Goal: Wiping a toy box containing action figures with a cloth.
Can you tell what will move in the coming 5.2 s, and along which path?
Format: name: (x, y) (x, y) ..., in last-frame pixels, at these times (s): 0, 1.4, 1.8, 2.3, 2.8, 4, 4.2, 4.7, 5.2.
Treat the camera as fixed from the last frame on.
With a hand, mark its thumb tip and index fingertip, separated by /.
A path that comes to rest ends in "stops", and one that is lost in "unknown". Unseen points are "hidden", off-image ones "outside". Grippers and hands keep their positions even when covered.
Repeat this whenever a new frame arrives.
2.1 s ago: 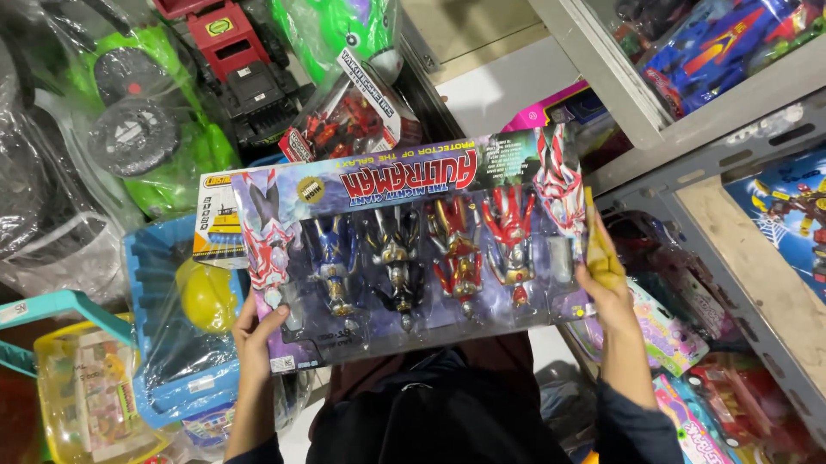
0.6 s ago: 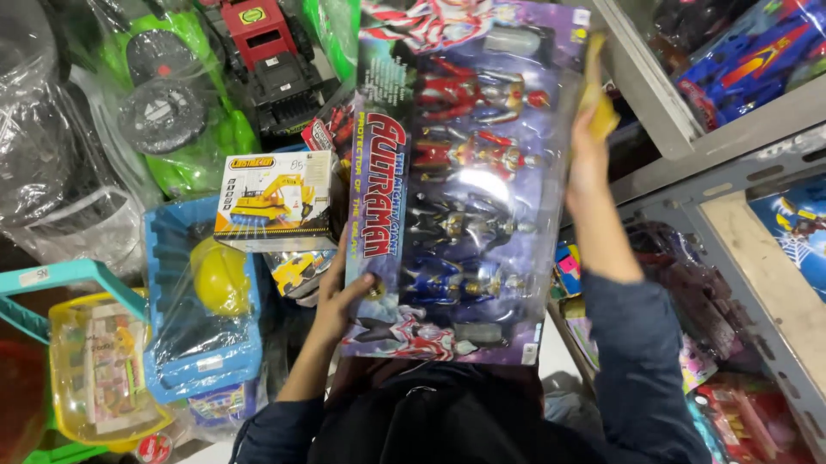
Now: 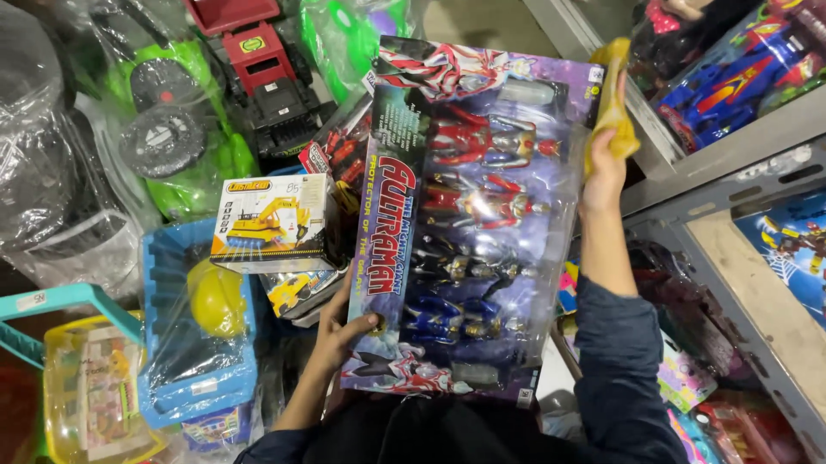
purple Aultraman action figure box: (472, 222) (470, 222) (456, 223) (436, 211) (457, 212) (457, 175) (448, 168) (438, 190) (454, 219)
yellow cloth: (614, 106) (584, 223) (570, 277) (554, 328) (585, 216) (612, 320) (624, 309) (641, 273) (661, 240)
left hand: (375, 322)/(360, 264) (374, 319)/(360, 263) (367, 311)/(356, 261) (364, 307)/(349, 260) (370, 314)/(359, 264) (392, 304)/(366, 253) (390, 299)/(362, 251) (419, 323)/(370, 268) (326, 262)/(290, 228)
right hand: (604, 133)/(616, 98) (557, 249)/(596, 198) (546, 300)/(579, 249) (542, 354)/(562, 300) (561, 252)/(589, 200) (602, 341)/(615, 320) (597, 349)/(613, 334) (603, 295)/(644, 281) (641, 272)/(669, 254)

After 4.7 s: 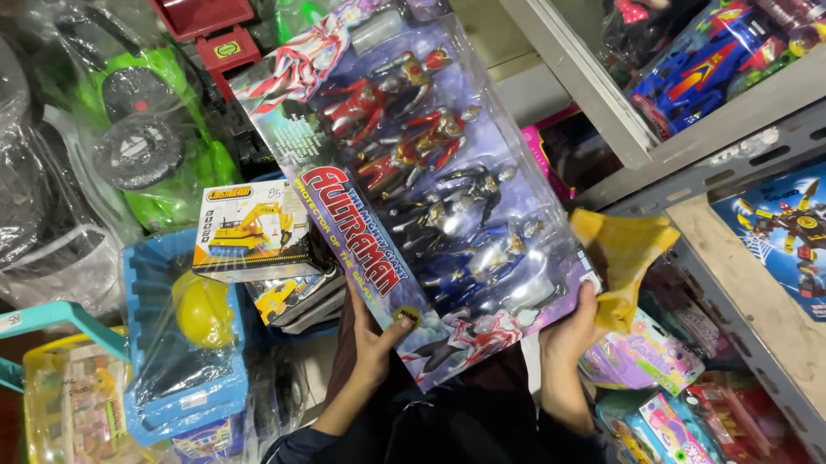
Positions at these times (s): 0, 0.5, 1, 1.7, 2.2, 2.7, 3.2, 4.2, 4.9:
purple Aultraman action figure box: (419, 187) (437, 216) (432, 253) (426, 252) (419, 247) (422, 230) (517, 142) (420, 191) (413, 226)
yellow cloth: (621, 260) (639, 227) (618, 240) (617, 258) (610, 232) (584, 315) (712, 294) (564, 240) (553, 213)
left hand: (406, 320)/(355, 268) (310, 264)/(272, 231) (257, 257)/(262, 235) (253, 275)/(247, 255) (248, 289)/(240, 276) (254, 282)/(247, 264) (296, 212)/(259, 181) (334, 187)/(337, 125) (293, 200)/(324, 181)
right hand: (585, 283)/(624, 268) (621, 260)/(647, 241) (619, 277)/(630, 262) (597, 298)/(593, 286) (596, 272)/(588, 266) (552, 330)/(558, 312) (612, 305)/(696, 270) (569, 265)/(581, 240) (530, 199)/(511, 189)

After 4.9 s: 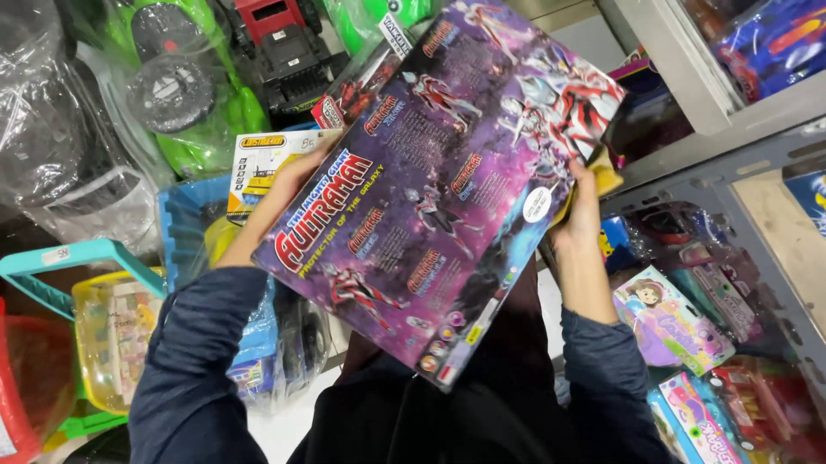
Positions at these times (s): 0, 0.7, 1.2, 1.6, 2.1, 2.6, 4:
purple Aultraman action figure box: (441, 187) (468, 201) (448, 228) (445, 230) (451, 232) stops
yellow cloth: (596, 180) (574, 302) (623, 290) (602, 225) (523, 211) (535, 157) (341, 155)
left hand: (316, 153)/(348, 135) (313, 258)/(308, 227) (304, 250)/(297, 199) (299, 260)/(295, 200) (300, 253)/(301, 196) (304, 251)/(299, 188) (286, 249)/(297, 194)
right hand: (572, 163)/(551, 151) (613, 289)/(592, 264) (577, 317)/(595, 276) (535, 257)/(529, 215) (499, 240)/(488, 201) (495, 188)/(484, 151) (333, 239)/(273, 206)

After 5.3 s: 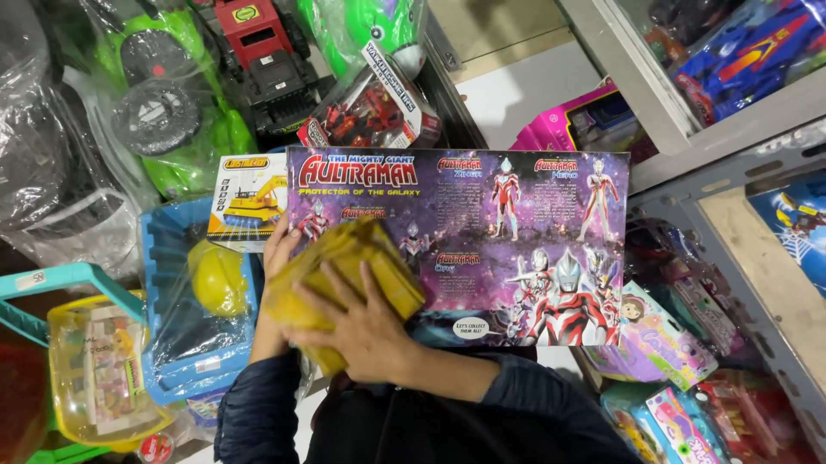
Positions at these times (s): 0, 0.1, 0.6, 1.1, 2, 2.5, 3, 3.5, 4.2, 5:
yellow cloth: (343, 291) (353, 315) (486, 316) (587, 312) (578, 218) (518, 181) (397, 186) (329, 187) (339, 308) (530, 292)
left hand: (298, 231)/(303, 201) (294, 233)/(295, 206) (292, 233)/(290, 205) (287, 235)/(286, 204) (281, 242)/(278, 209) (284, 238)/(281, 206) (282, 240)/(278, 205) (262, 239)/(277, 221) (281, 245)/(287, 212) (287, 247)/(283, 211)
right hand: (341, 364)/(290, 342) (368, 376)/(315, 361) (462, 371)/(427, 340) (513, 341)/(513, 297) (515, 259)/(496, 221) (475, 213)/(458, 169) (373, 254)/(339, 228) (323, 253)/(267, 213) (349, 375)/(291, 354) (477, 348)/(453, 304)

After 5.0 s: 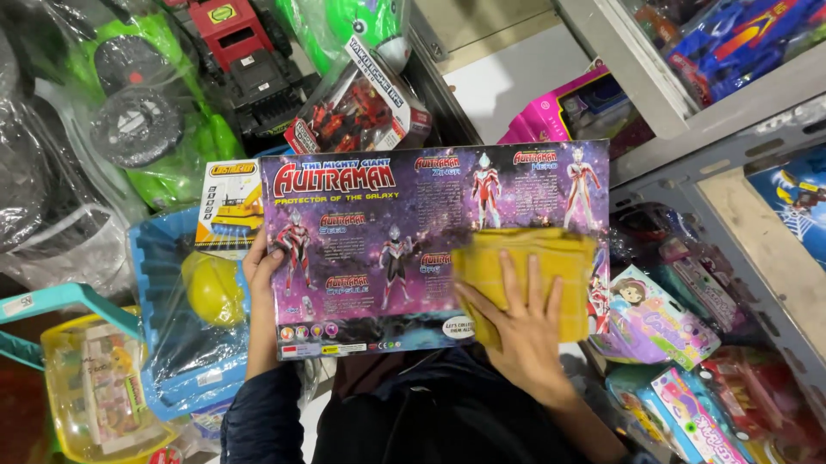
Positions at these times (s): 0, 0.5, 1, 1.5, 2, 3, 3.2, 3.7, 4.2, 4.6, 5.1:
yellow cloth: (527, 284) (553, 313) (574, 225) (450, 245) (366, 171) (352, 293) (369, 273) (409, 310) (536, 307) (455, 265) (503, 262)
right hand: (477, 344)/(450, 302) (524, 350)/(504, 313) (527, 259)/(508, 214) (431, 296)/(410, 265) (346, 243)/(301, 214) (368, 349)/(307, 340) (346, 338)/(307, 306) (406, 366)/(368, 334) (509, 350)/(483, 310) (438, 318)/(406, 287) (479, 309)/(452, 276)

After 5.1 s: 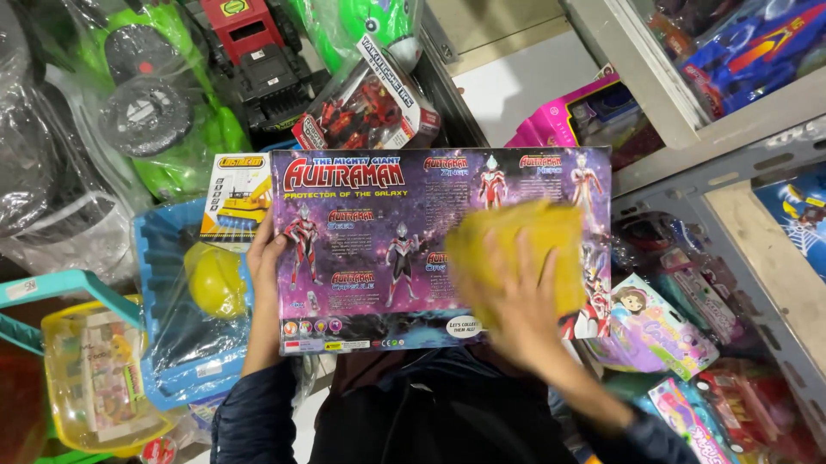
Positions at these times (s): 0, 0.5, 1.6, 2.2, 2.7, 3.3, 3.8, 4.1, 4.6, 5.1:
purple Aultraman action figure box: (443, 247) (401, 230) (441, 191) (630, 124) (627, 125) (545, 218) (451, 231) (444, 233) (440, 232) (433, 230)
yellow cloth: (516, 262) (583, 254) (529, 268) (649, 309) (620, 325) (617, 355) (660, 297) (592, 284) (505, 240) (573, 160)
left hand: (282, 238)/(275, 204) (212, 243)/(227, 191) (290, 213)/(241, 100) (419, 164)/(406, 120) (425, 166)/(434, 155) (340, 201)/(334, 176) (301, 221)/(284, 191) (295, 223)/(278, 192) (295, 224)/(275, 193) (294, 222)/(272, 188)
right hand: (489, 307)/(464, 272) (569, 262)/(576, 224) (462, 310)/(502, 285) (561, 263)/(686, 294) (552, 277)/(609, 261) (623, 340)/(633, 310) (655, 313)/(670, 292) (546, 320)/(552, 267) (493, 287)/(460, 240) (516, 203)/(509, 155)

